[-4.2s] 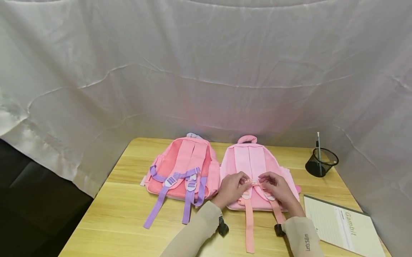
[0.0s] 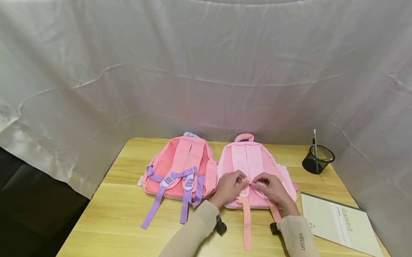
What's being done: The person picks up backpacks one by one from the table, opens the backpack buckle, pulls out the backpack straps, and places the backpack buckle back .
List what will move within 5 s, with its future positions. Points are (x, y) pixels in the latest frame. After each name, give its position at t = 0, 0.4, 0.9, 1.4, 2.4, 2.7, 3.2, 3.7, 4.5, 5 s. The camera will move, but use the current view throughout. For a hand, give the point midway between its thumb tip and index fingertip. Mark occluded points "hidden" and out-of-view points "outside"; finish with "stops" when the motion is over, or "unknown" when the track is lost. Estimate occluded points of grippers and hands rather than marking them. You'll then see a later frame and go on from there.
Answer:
peach chest strap with buckle: (250, 183) (250, 182) (250, 181) (249, 179) (246, 179) (248, 178) (245, 177) stops
right hand: (253, 183) (254, 182) (253, 181) (252, 180) (248, 181) (252, 178) (247, 177) stops

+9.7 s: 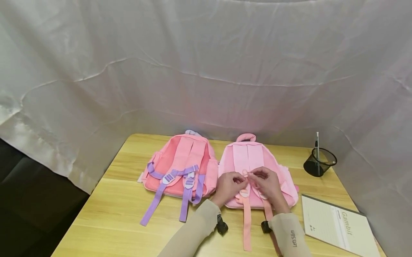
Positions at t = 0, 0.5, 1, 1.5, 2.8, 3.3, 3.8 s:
left hand: (248, 182) (248, 183) (246, 180) (248, 184) (248, 177) (248, 176) (249, 172)

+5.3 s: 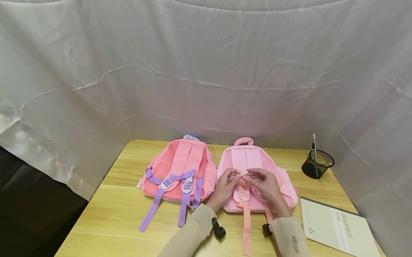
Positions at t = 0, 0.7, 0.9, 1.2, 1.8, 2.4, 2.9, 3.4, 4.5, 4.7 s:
left hand: (241, 174) (242, 175) (242, 176) (243, 176) (246, 183) (246, 187) (247, 182) (247, 185) (245, 181) (245, 181)

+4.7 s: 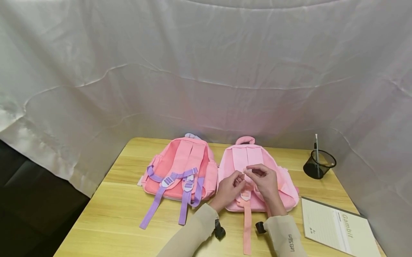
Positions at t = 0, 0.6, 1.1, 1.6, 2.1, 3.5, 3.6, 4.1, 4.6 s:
peach chest strap with buckle: (247, 175) (256, 172) (265, 174) (266, 177) (267, 179) (264, 182) stops
left hand: (247, 180) (250, 184) (249, 188) stops
right hand: (248, 169) (264, 164) (278, 164) (280, 166) (281, 170) (277, 177) stops

